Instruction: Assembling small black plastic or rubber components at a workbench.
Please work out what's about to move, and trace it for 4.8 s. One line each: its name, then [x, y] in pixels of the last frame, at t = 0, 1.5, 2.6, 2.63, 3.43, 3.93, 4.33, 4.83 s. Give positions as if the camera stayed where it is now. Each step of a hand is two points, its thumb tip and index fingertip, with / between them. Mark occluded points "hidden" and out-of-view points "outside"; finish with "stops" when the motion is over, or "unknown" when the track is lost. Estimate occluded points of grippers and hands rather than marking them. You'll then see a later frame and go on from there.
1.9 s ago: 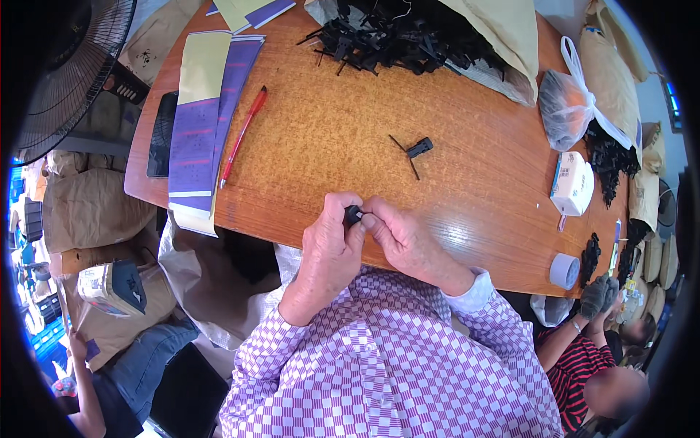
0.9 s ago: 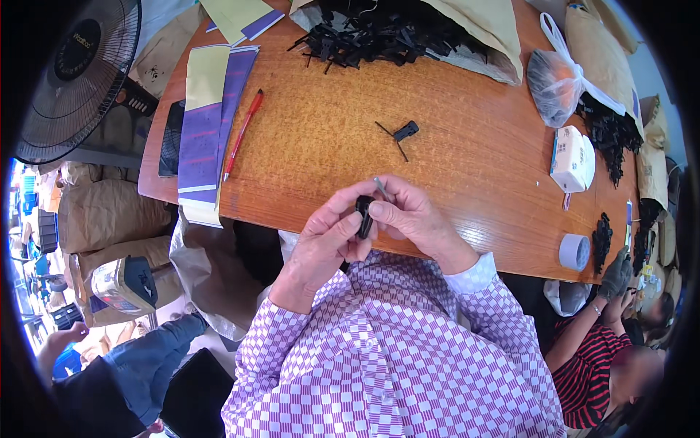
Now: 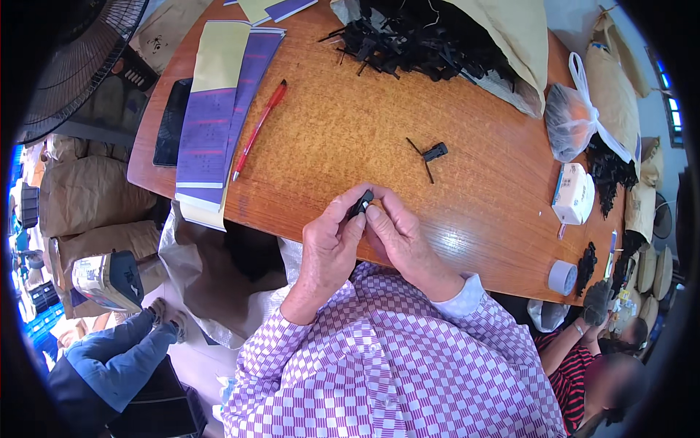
small metal trimming blade: [366, 206] hidden [373, 206] [373, 207] [393, 211] [410, 210] [390, 213] [355, 190]
black plastic clip: [434, 152] [391, 197] [364, 202] [364, 202] [364, 208] [391, 232] [376, 219] [347, 195]
left hand: [361, 217]/[365, 188] [348, 198]/[359, 190] [367, 218]/[363, 191] [367, 219]/[362, 190] [364, 217]/[353, 183] [383, 236]/[385, 206] [381, 234]/[383, 199] [353, 204]/[349, 182]
right hand: [371, 209]/[357, 191] [407, 202]/[408, 186] [380, 211]/[369, 192] [378, 210]/[367, 193] [391, 220]/[384, 203] [402, 225]/[395, 221] [389, 223]/[388, 230] [358, 199]/[355, 197]

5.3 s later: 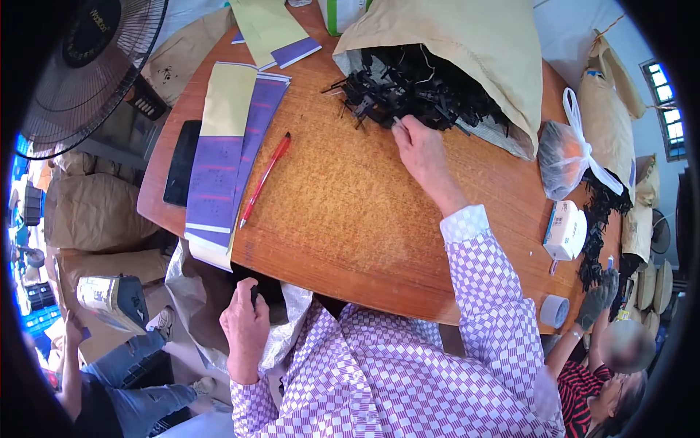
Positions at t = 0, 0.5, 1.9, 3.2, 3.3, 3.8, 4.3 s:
small metal trimming blade: [398, 123] [407, 231] [370, 249] [415, 255] [410, 256] [364, 255] [335, 250]
black plastic clip: hidden [366, 218] [362, 246] [397, 272] [390, 272] [358, 255] [329, 251]
black plastic clip: hidden [339, 218] [331, 204] stops
left hand: [257, 300]/[252, 281] [360, 251]/[343, 214] [372, 256]/[367, 236] [398, 283]/[403, 252] [395, 286]/[401, 253] [358, 263]/[361, 235] [330, 259]/[330, 235]
right hand: [394, 128]/[402, 128] [390, 235]/[394, 242] [375, 255]/[374, 252] [403, 274]/[397, 265] [397, 272]/[392, 265] [369, 258]/[355, 251] [336, 255]/[328, 237]

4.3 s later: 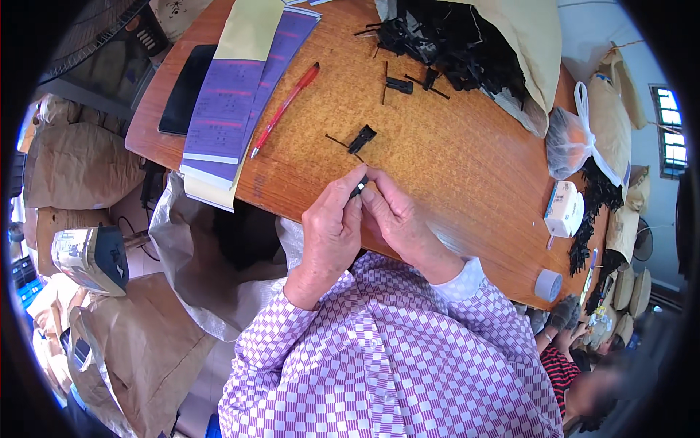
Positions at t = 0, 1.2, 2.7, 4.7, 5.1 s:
small metal trimming blade: [362, 187] hidden [428, 199] hidden hidden
black plastic clip: [361, 139] [425, 235] [403, 218] [273, 223] hidden
black plastic clip: [399, 85] [399, 85] [399, 85] [397, 114] [419, 222]
left hand: [357, 196]/[361, 169] [419, 234]/[424, 207] [405, 217]/[411, 189] [270, 235]/[266, 211] [392, 208]/[407, 205]
right hand: [365, 192]/[354, 174] [430, 235]/[435, 215] [420, 210]/[411, 203] [407, 126]/[408, 108] [417, 233]/[419, 213]

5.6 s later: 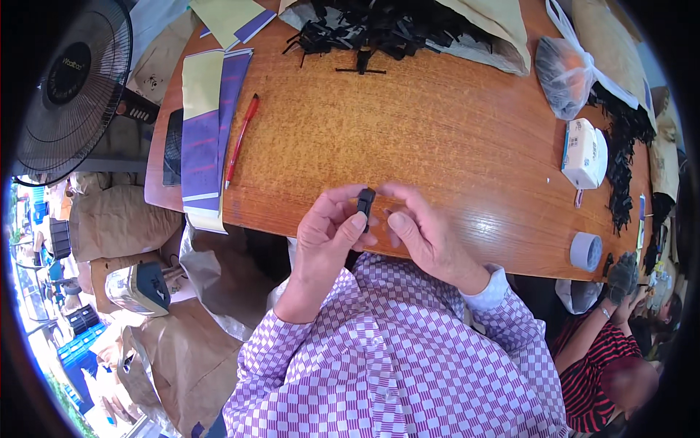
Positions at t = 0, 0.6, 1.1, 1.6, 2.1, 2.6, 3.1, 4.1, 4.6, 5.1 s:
small metal trimming blade: [389, 212] [336, 207] [340, 196] [371, 190] [347, 203] [327, 214] [351, 214] [398, 214] [359, 208] [341, 200]
black plastic clip: [364, 206] [299, 211] [270, 209] [339, 221] [350, 218] [298, 216] [239, 246] hidden hidden hidden
black plastic clip: [362, 61] [362, 61] [362, 61] [362, 61] [362, 61] [362, 61] [362, 61] [366, 196] [356, 206] [348, 203]
left hand: [364, 218]/[364, 192] [333, 216]/[328, 190] [309, 209]/[299, 181] [341, 220]/[345, 185] [365, 230]/[356, 194] [330, 225]/[318, 207] [256, 251]/[249, 234] [374, 212]/[365, 177] [362, 214]/[350, 196] [341, 208]/[329, 192]
right hand: [390, 220]/[382, 190] [336, 210]/[330, 192] [337, 206]/[331, 193] [365, 204]/[358, 203] [366, 218]/[365, 226] [326, 221]/[326, 220] [382, 83]/[394, 67] [390, 224]/[389, 225] [365, 212]/[365, 207] [342, 206]/[344, 205]

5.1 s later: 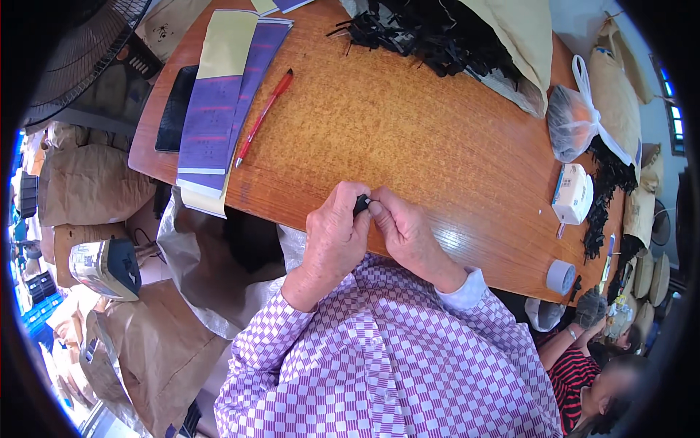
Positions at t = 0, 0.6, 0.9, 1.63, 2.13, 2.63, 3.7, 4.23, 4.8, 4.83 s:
small metal trimming blade: [370, 201] [412, 199] [425, 206] [372, 202] [398, 133] [418, 79] [389, 200] [409, 197] [430, 194] [429, 196]
black plastic clip: [361, 204] [370, 211] [389, 223] [362, 200] [271, 237] hidden hidden hidden hidden hidden
black plastic clip: hidden hidden hidden hidden hidden [395, 63] [379, 196] [358, 181] [410, 218] [409, 219]
left hand: [367, 209]/[362, 192] [379, 215]/[388, 184] [404, 232]/[410, 203] [365, 210]/[370, 185] [273, 237]/[272, 218] [279, 225]/[264, 193] [387, 206]/[382, 187] [371, 194]/[366, 170] [413, 216]/[420, 193] [415, 217]/[422, 194]
right hand: [372, 208]/[370, 207] [400, 211]/[390, 205] [414, 225]/[402, 217] [376, 205]/[362, 188] [380, 76]/[389, 61] [403, 85]/[408, 93] [395, 207]/[392, 204] [389, 190]/[382, 189] [418, 208]/[407, 204] [417, 210]/[405, 207]

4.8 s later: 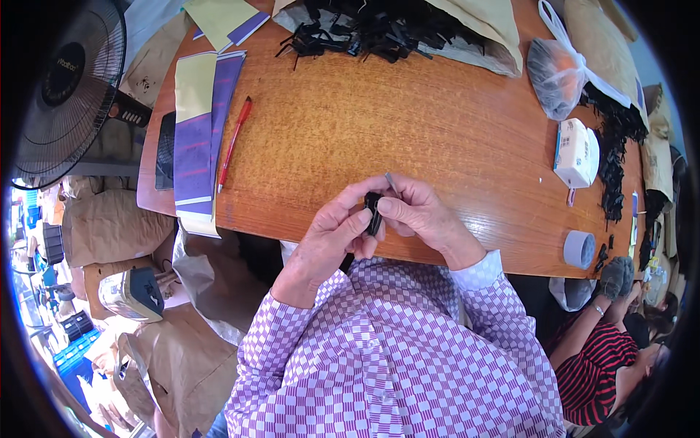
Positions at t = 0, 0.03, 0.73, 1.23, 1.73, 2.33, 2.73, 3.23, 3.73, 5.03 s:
small metal trimming blade: [392, 184] [392, 185] [347, 191] [351, 101] [354, 47] [350, 92] [347, 137] [341, 213] [332, 209] [398, 180]
black plastic clip: [373, 212] [373, 213] [343, 190] [298, 208] hidden hidden hidden hidden hidden hidden
black plastic clip: hidden hidden hidden hidden hidden [371, 196] [375, 227] [339, 209] [326, 207] [367, 199]
left hand: [370, 210]/[383, 184] [372, 211]/[385, 185] [345, 201]/[343, 170] [302, 216]/[297, 193] [241, 264]/[232, 247] [343, 187]/[370, 184] [367, 226]/[374, 206] [340, 221]/[339, 192] [326, 216]/[324, 191] [361, 204]/[364, 175]
right hand: [379, 200]/[371, 198] [380, 203]/[371, 202] [351, 192]/[337, 190] [316, 187]/[306, 180] [349, 58]/[353, 44] [398, 198]/[389, 182] [389, 228]/[380, 210] [347, 213]/[336, 201] [333, 209]/[324, 197] [385, 190]/[381, 185]

